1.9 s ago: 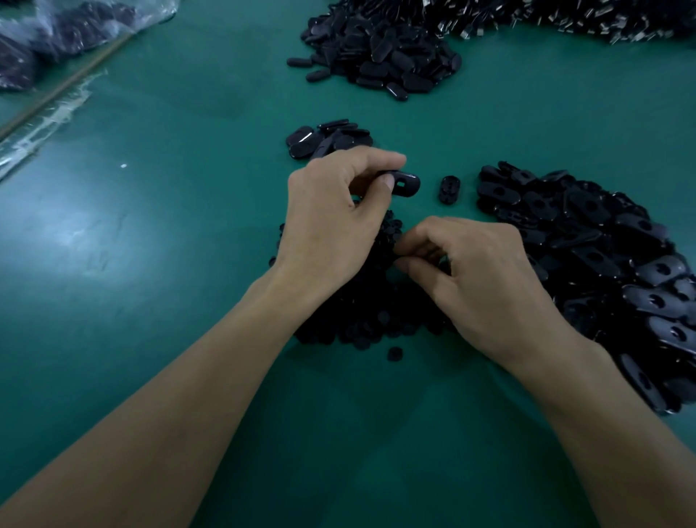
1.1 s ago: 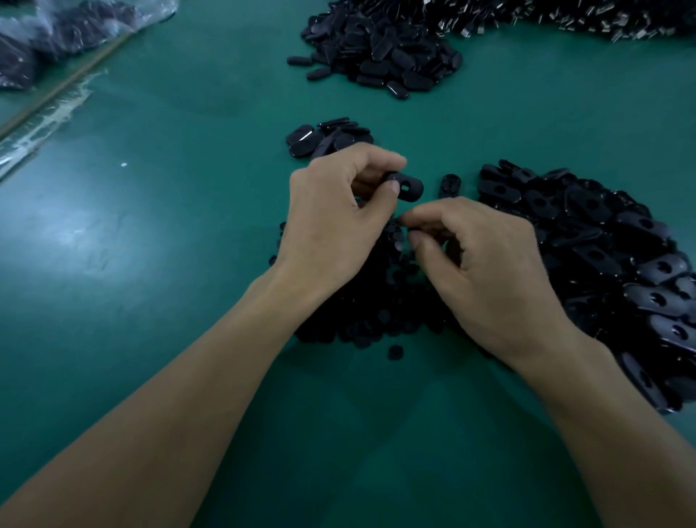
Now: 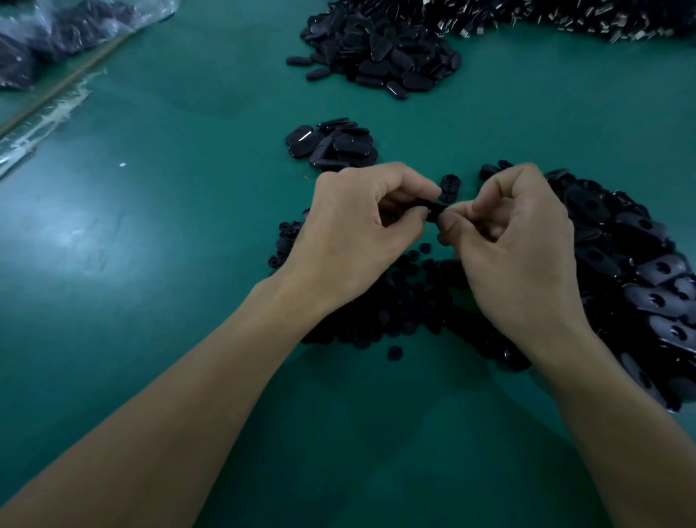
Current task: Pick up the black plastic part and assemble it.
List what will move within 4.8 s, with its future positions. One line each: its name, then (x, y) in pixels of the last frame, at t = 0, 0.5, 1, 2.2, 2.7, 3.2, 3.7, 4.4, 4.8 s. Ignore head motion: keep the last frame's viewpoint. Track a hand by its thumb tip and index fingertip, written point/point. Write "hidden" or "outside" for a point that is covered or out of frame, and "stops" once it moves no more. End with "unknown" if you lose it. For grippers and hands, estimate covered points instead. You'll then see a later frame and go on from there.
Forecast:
black oval plastic shell: (430, 207) (430, 211) (409, 203) (429, 199) (430, 205) (429, 201) (355, 146) hidden hidden
left hand: (415, 209)/(432, 194) (422, 218)/(439, 202) (408, 213)/(421, 192) (426, 205)/(433, 180) (428, 212)/(434, 188) (427, 205)/(436, 183) (351, 144)/(349, 126) (329, 143)/(331, 144) (363, 147)/(372, 150)
right hand: (440, 213)/(477, 210) (441, 218)/(490, 223) (421, 223)/(431, 220) (439, 206)/(440, 183) (434, 208)/(439, 195) (435, 208)/(439, 189) (434, 234)/(419, 209) (511, 231)/(498, 199) (530, 216)/(507, 196)

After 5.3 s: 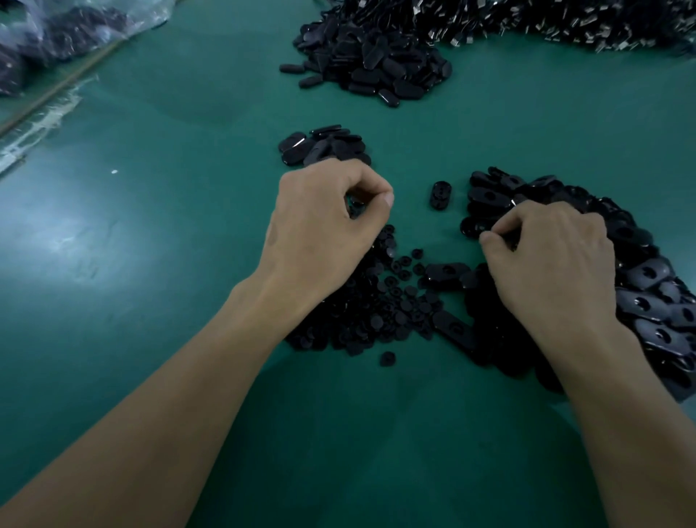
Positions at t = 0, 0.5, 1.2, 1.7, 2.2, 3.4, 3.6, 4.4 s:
black oval plastic shell: (475, 228) (476, 229) (474, 230) (488, 190) (433, 200) (388, 166) (386, 172) (413, 210)
left hand: (384, 193)/(392, 199) (388, 193)/(395, 200) (392, 199)/(396, 206) (407, 195)/(406, 187) (421, 204)/(419, 195) (375, 167)/(378, 164) (371, 171)/(375, 150) (409, 210)/(422, 196)
right hand: (494, 230)/(498, 234) (489, 220)/(499, 189) (479, 230)/(479, 214) (513, 184)/(498, 202) (438, 205)/(446, 174) (389, 269)/(389, 266) (393, 255)/(396, 262) (429, 210)/(426, 203)

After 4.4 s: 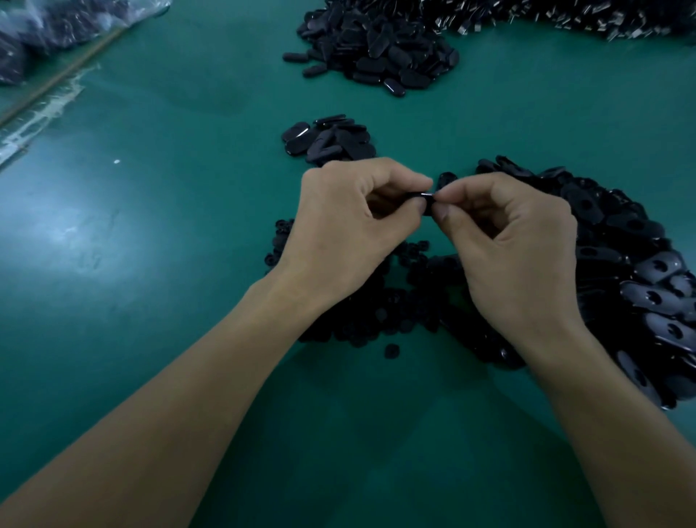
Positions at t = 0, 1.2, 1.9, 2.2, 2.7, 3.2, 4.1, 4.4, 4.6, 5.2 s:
left hand: (414, 201)/(428, 187) (410, 199)/(421, 179) (421, 211)/(424, 187) (423, 213)/(426, 189) (429, 217)/(430, 191) (416, 204)/(415, 186) (426, 209)/(439, 185) stops
right hand: (435, 201)/(432, 193) (433, 202)/(447, 196) (434, 201)/(435, 191) (433, 206)/(441, 193) (435, 210)/(445, 203) (438, 197)/(432, 179) (445, 190)/(446, 181) (448, 198)/(480, 207) (443, 206)/(478, 220) (442, 195)/(443, 185)

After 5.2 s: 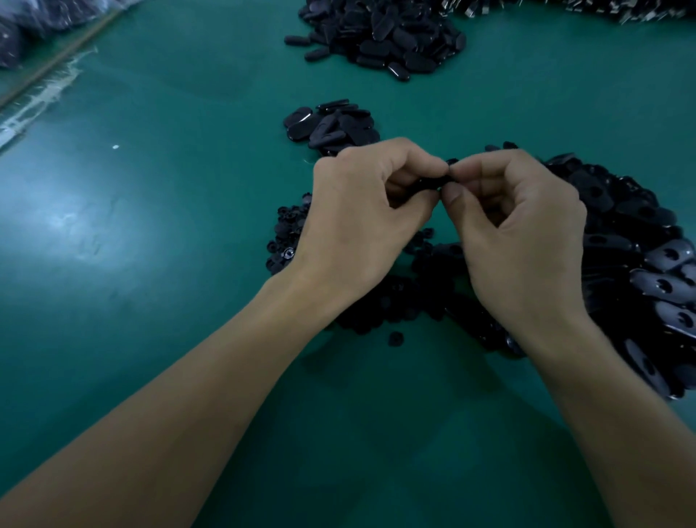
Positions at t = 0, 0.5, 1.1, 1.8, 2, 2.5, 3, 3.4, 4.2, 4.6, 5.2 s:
black oval plastic shell: (432, 183) (416, 168) (421, 175) (426, 188) (432, 191) (430, 196) (414, 196) (428, 184) (432, 187) (433, 183) (433, 191)
left hand: (427, 194)/(438, 172) (410, 175)/(417, 151) (415, 180)/(421, 157) (426, 199)/(437, 177) (427, 203)/(439, 180) (415, 209)/(439, 187) (411, 204)/(428, 190) (425, 192)/(432, 173) (427, 197)/(431, 182) stops
right hand: (449, 180)/(451, 169) (468, 173)/(451, 171) (462, 183)/(443, 181) (441, 192)/(441, 179) (443, 196)/(480, 195) (440, 202)/(481, 204) (442, 212)/(443, 209) (443, 192)/(436, 165) (438, 191)/(446, 176) (438, 189)/(446, 161) (441, 193)/(447, 180)

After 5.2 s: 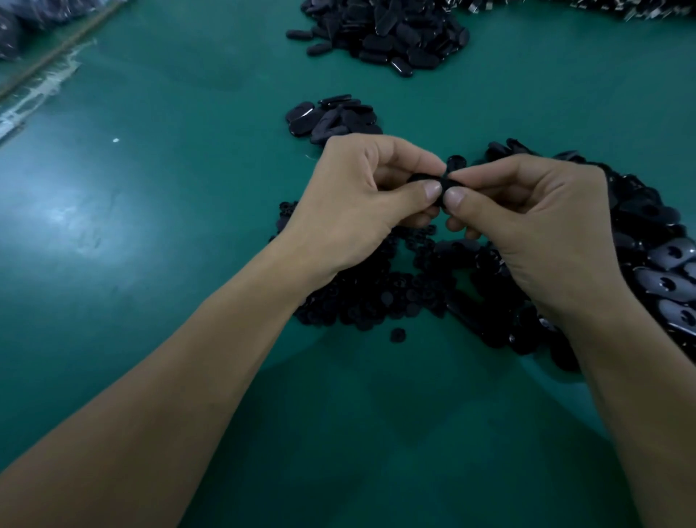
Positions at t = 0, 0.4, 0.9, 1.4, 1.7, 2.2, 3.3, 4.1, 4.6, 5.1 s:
black oval plastic shell: (437, 186) (437, 184) (436, 187) (431, 191) (426, 180) (338, 109) (333, 117) stops
black oval plastic shell: hidden hidden hidden hidden hidden hidden (512, 198) (477, 196) (464, 233) (464, 233)
left hand: (428, 193)/(436, 179) (432, 194)/(440, 176) (430, 201)/(439, 184) (425, 200)/(435, 186) (418, 186)/(424, 169) (330, 107)/(336, 93) (395, 158)/(404, 161) (428, 169)/(427, 146) (418, 178)/(421, 175) (416, 175)/(420, 179)
right hand: (445, 188)/(450, 176) (445, 184)/(456, 173) (441, 192)/(451, 182) (440, 193)/(445, 183) (452, 182)/(443, 160) (516, 209)/(514, 190) (506, 198)/(510, 177) (476, 179)/(475, 186) (465, 201)/(466, 214) (456, 208)/(456, 204)

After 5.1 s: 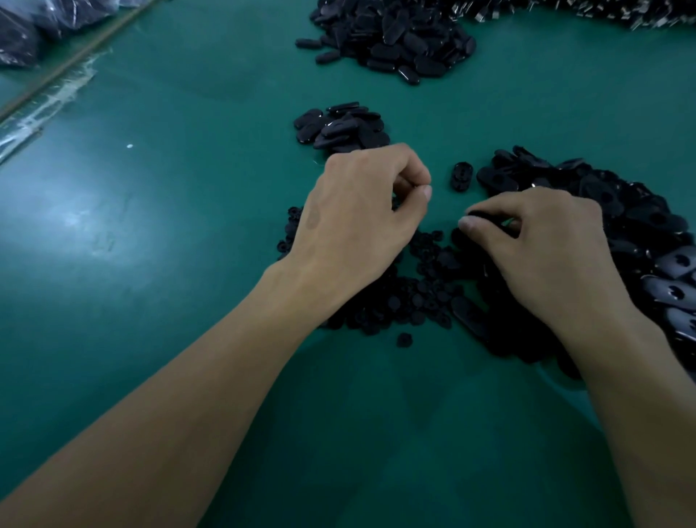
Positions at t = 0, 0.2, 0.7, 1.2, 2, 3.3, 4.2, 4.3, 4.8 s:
black oval plastic shell: (487, 220) (484, 192) (461, 181) (448, 176) (414, 153) (415, 159) (420, 170) (426, 177) (432, 186)
left hand: (423, 183)/(427, 186) (442, 176)/(438, 187) (441, 182)/(445, 170) (428, 170)/(429, 164) (396, 152)/(406, 140) (398, 158)/(408, 145) (410, 168)/(419, 154) (413, 174)/(425, 160) (425, 186)/(436, 171)
right hand: (463, 215)/(462, 210) (469, 187)/(466, 180) (454, 188)/(470, 151) (480, 173)/(474, 154) (406, 247)/(412, 240) (413, 242)/(419, 224) (455, 205)/(435, 192) (462, 200)/(440, 194) (461, 196)/(441, 192)

